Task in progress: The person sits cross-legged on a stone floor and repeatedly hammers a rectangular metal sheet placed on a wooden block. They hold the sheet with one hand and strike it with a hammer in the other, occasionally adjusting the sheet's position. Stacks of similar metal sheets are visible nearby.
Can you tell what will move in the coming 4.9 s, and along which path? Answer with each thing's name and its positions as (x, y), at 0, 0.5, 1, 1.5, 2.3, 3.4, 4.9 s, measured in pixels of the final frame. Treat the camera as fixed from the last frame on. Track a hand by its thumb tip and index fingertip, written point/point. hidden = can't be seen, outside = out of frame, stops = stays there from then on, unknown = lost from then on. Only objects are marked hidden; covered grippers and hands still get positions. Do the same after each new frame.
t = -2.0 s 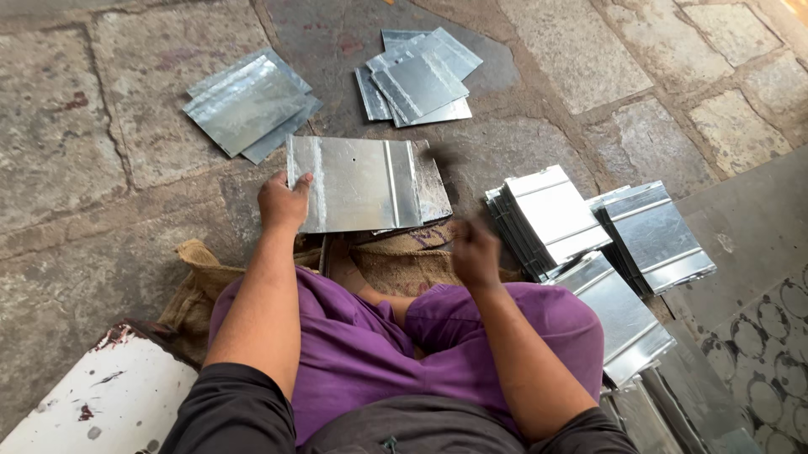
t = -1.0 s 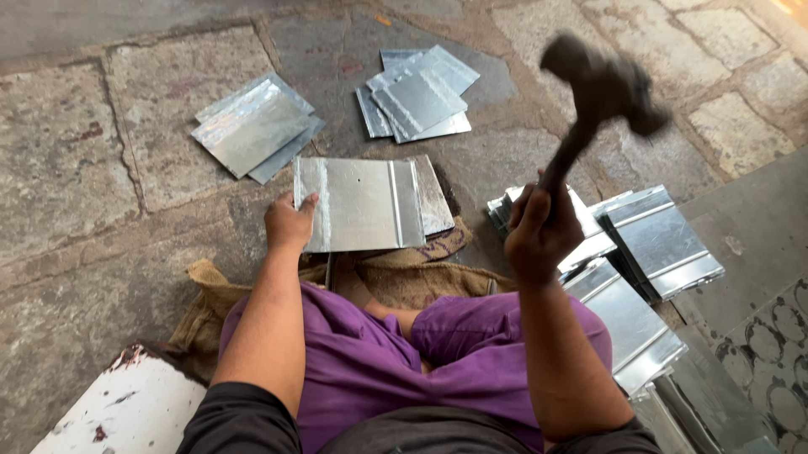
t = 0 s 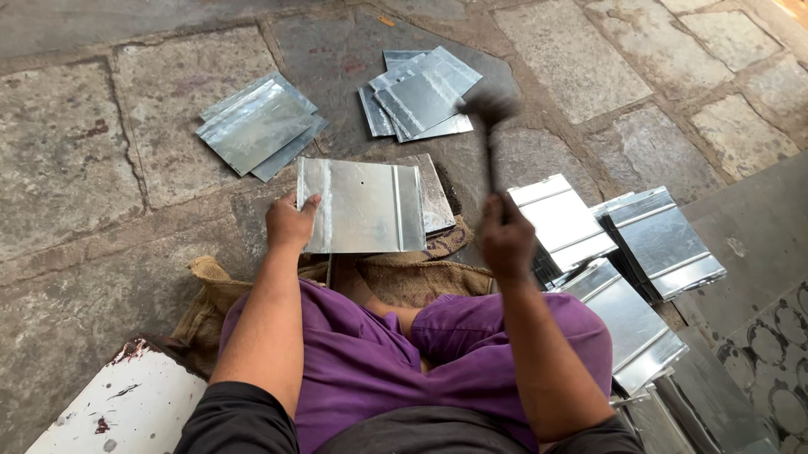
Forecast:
ball-peen hammer: (490, 149) (460, 183) (447, 205) (467, 185) (479, 165) (712, 177) (718, 228)
rectangular metal sheet with small hole: (361, 206) (361, 211) (362, 209) (363, 208) (363, 219) (372, 230) (371, 223)
left hand: (319, 195)/(296, 193) (319, 202)/(304, 198) (319, 197)/(291, 193) (320, 199)/(305, 204) (322, 205)/(297, 201) (338, 218)/(305, 192) (335, 208)/(306, 181)
right hand: (491, 202)/(486, 204) (469, 219)/(465, 226) (461, 223)/(461, 231) (472, 215)/(469, 207) (478, 208)/(473, 209) (697, 193)/(662, 182) (551, 222)/(545, 217)

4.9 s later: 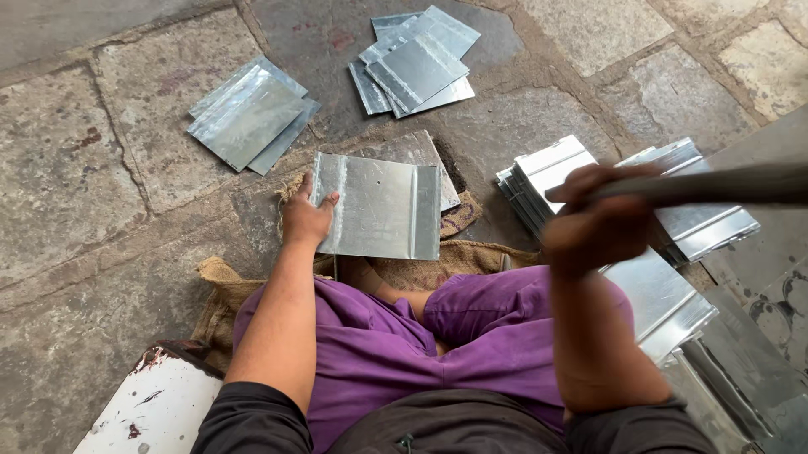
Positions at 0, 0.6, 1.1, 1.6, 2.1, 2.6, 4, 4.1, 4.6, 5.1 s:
ball-peen hammer: (745, 184) (782, 132) (582, 85) (458, 159) (451, 198) (746, 220) (455, 184) (452, 179) (485, 190) (762, 208)
rectangular metal sheet with small hole: (376, 207) (379, 212) (376, 209) (374, 210) (376, 204) (377, 200) (375, 196) (374, 196) (376, 196) (373, 190)
left hand: (338, 196)/(306, 171) (341, 196)/(309, 176) (336, 196)/(307, 177) (330, 196)/(311, 199) (333, 192)/(306, 190) (331, 186)/(304, 188) (326, 185)/(310, 192) (323, 184)/(312, 190) (323, 184)/(310, 191) (317, 180)/(311, 193)
right hand: (557, 192)/(550, 187) (614, 154)/(592, 160) (571, 161)/(560, 166) (476, 196)/(476, 193) (463, 221)/(462, 224) (559, 189)/(554, 189) (467, 221)/(469, 209) (463, 219)/(467, 209) (488, 227)/(486, 216) (602, 201)/(590, 177)

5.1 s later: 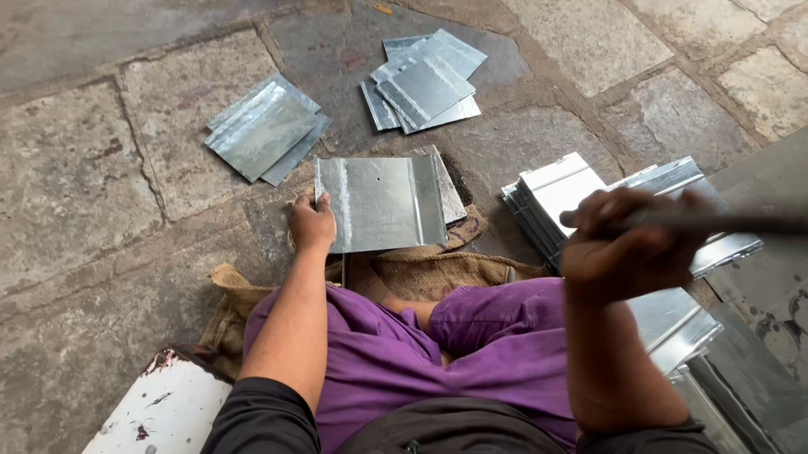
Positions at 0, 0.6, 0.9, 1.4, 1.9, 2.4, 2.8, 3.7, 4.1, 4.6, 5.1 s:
ball-peen hammer: (751, 223) (743, 201) (451, 205) (522, 201) (702, 220) (664, 111) (445, 212) (646, 104) (447, 206) (489, 215) (714, 233)
right hand: (600, 215)/(588, 192) (626, 218)/(607, 204) (463, 244)/(462, 237) (489, 240)/(495, 226) (570, 222)/(570, 196) (576, 207)/(572, 194) (461, 254)/(463, 247) (583, 206)/(591, 179) (469, 251)/(470, 242) (465, 254)/(467, 243) (609, 245)/(602, 217)

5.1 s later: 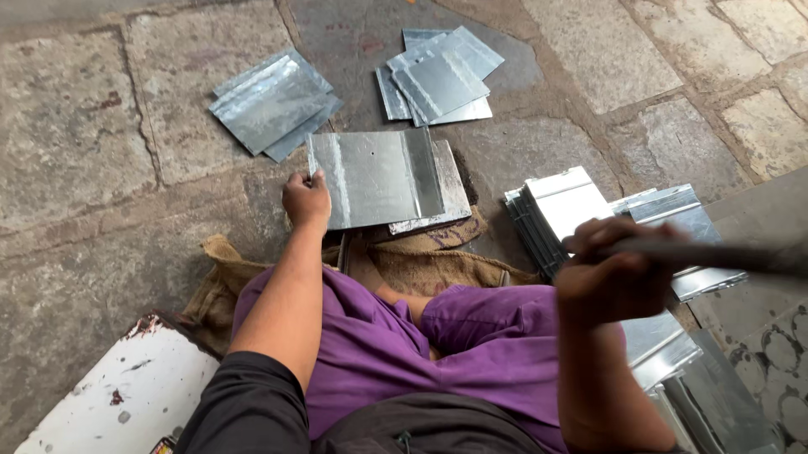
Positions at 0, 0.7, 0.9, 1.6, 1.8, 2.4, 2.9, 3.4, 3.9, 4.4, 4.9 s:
ball-peen hammer: (726, 256) (705, 284) (450, 209) (456, 195) (589, 138) (581, 154) (485, 192) (465, 206) (479, 218) (451, 217) (505, 178)
right hand: (621, 257)/(616, 230) (576, 261)/(583, 241) (467, 258)/(469, 249) (469, 248)/(472, 237) (556, 220)/(565, 204) (542, 227)/(541, 222) (491, 250)/(491, 237) (474, 260)/(480, 248) (482, 263)/(488, 245) (464, 259)/(467, 244) (492, 219)/(496, 201)

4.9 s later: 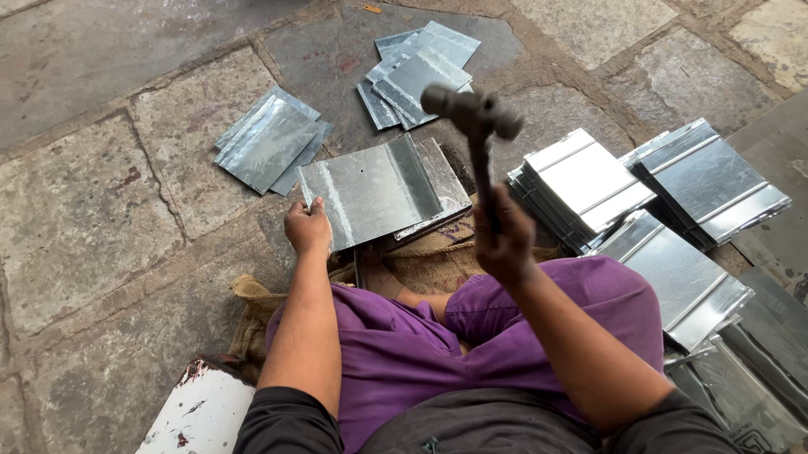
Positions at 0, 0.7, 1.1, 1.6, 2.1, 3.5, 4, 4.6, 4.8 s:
ball-peen hammer: (481, 164) (471, 202) (488, 178) (485, 178) (496, 169) (655, 101) (481, 157) (470, 164) (682, 188)
left hand: (319, 197)/(317, 210) (322, 203)/(322, 211) (312, 209)/(336, 196) (324, 213)/(313, 221) (323, 196)/(289, 207) (337, 194)/(301, 202) (339, 197)/(308, 201) (341, 197)/(305, 200) (344, 200)/(314, 210)
right hand: (479, 206)/(478, 189) (465, 236)/(470, 236) (482, 214)/(472, 202) (481, 197)/(475, 214) (501, 205)/(493, 198) (604, 188)/(579, 169) (488, 195)/(485, 198) (479, 209)/(480, 206) (552, 204)/(540, 203)

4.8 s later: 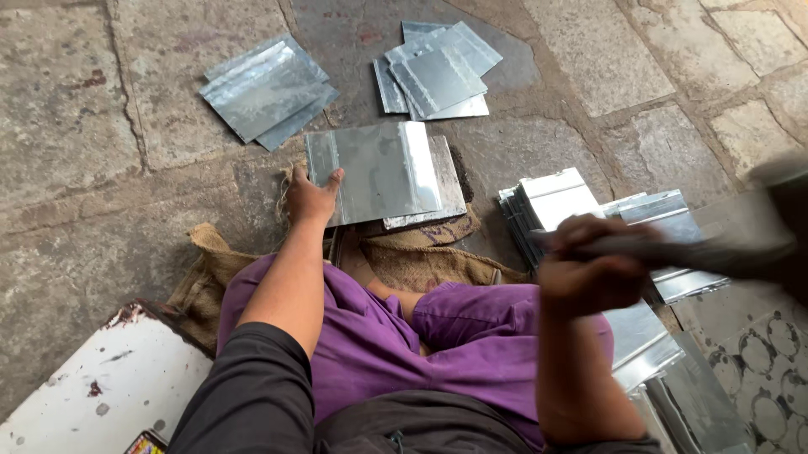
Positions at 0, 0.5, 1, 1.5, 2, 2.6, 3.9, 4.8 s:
ball-peen hammer: (707, 256) (732, 177) (524, 147) (452, 203) (526, 208) (553, 214) (491, 199) (503, 144)
rectangular metal sheet with small hole: (374, 173) (372, 169) (372, 170) (371, 170) (374, 182) (373, 183) (375, 193) (374, 193)
right hand: (578, 237)/(563, 233) (624, 214)/(630, 210) (514, 214)/(508, 212) (465, 232)/(462, 228) (506, 233)/(501, 226) (512, 239)/(522, 215) (491, 236)/(493, 232) (501, 205)/(501, 198)

